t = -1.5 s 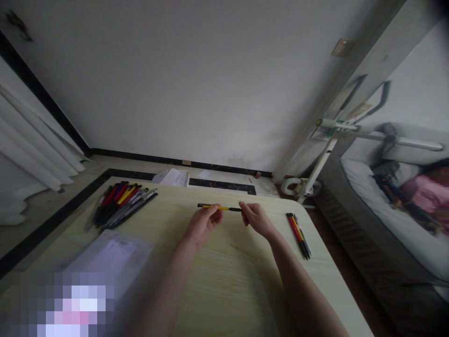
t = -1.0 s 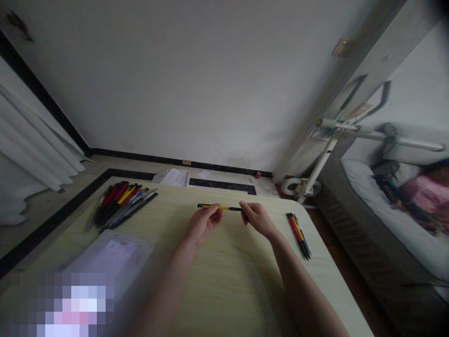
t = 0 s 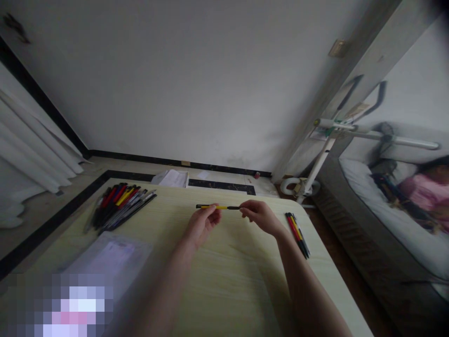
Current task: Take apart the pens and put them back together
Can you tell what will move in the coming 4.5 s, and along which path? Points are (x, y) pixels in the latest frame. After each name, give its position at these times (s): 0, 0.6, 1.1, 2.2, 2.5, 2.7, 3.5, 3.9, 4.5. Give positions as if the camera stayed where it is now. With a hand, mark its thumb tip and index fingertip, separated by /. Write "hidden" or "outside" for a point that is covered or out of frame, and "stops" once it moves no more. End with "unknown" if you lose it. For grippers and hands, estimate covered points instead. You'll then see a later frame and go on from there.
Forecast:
right hand: (243, 211)/(240, 210) (241, 211)/(239, 212) (241, 212)/(238, 215) (240, 211)/(239, 215) (240, 211)/(239, 217) (240, 211)/(239, 218) (240, 208)/(239, 219) stops

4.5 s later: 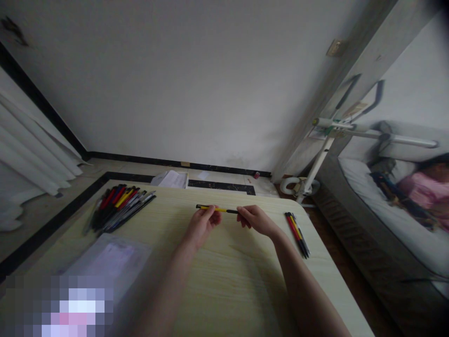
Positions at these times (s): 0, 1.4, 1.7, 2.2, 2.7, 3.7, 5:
right hand: (240, 208)/(239, 222) (239, 213)/(239, 215) (239, 214)/(239, 216) (240, 214)/(238, 217) (240, 213)/(239, 217) (240, 211)/(238, 219) (240, 210)/(237, 209)

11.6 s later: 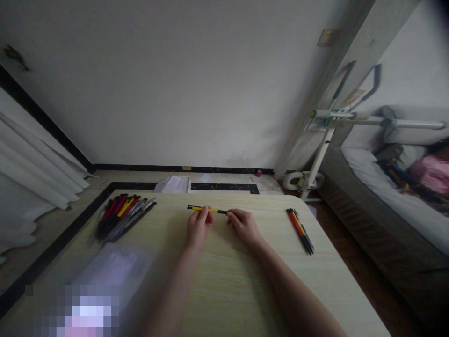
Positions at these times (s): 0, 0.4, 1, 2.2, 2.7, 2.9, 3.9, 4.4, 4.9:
left hand: (208, 208)/(210, 209) (208, 209)/(210, 209) (210, 209)/(210, 210) (207, 208)/(208, 208) (204, 208)/(208, 207) (207, 209)/(210, 208) (192, 208)/(208, 208) (196, 206)/(210, 208) (205, 207)/(210, 207)
right hand: (231, 215)/(228, 222) (230, 215)/(228, 223) (230, 214)/(231, 225) (231, 217)/(228, 211) stops

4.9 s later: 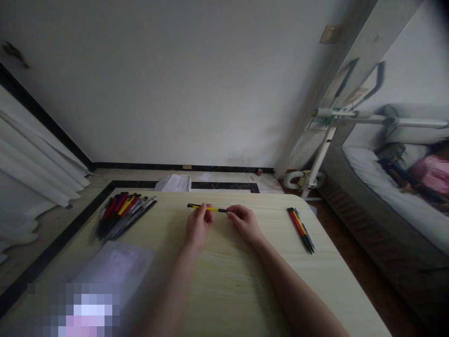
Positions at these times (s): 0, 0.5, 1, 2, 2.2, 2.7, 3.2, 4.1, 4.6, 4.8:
left hand: (205, 205)/(210, 206) (204, 205)/(210, 206) (206, 206)/(211, 207) (208, 207)/(212, 208) (208, 208)/(211, 208) (208, 207)/(212, 208) (206, 206)/(211, 207) (210, 208)/(215, 217) stops
right hand: (230, 213)/(227, 212) (230, 214)/(227, 212) (230, 213)/(226, 212) (231, 212)/(228, 220) (231, 211)/(228, 220) (232, 210)/(231, 223) (229, 215)/(226, 212) (234, 211)/(230, 209) stops

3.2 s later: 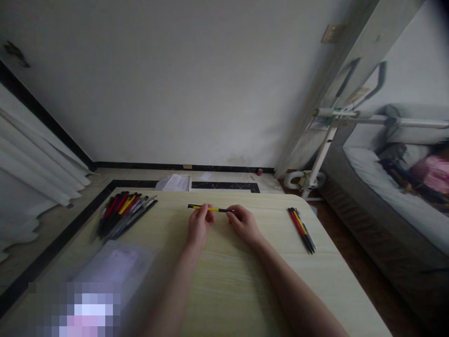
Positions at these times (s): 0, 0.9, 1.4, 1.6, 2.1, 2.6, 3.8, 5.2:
left hand: (206, 206)/(211, 207) (210, 208)/(215, 217) (211, 207)/(215, 218) (211, 208)/(214, 218) (211, 208)/(214, 218) (212, 209)/(214, 218) (211, 209)/(215, 217) (207, 208)/(210, 222)
right hand: (230, 214)/(227, 212) (234, 210)/(230, 209) (235, 209)/(231, 210) (235, 209)/(231, 212) (235, 209)/(233, 221) (235, 208)/(235, 223) (234, 209)/(231, 216) (234, 210)/(231, 216)

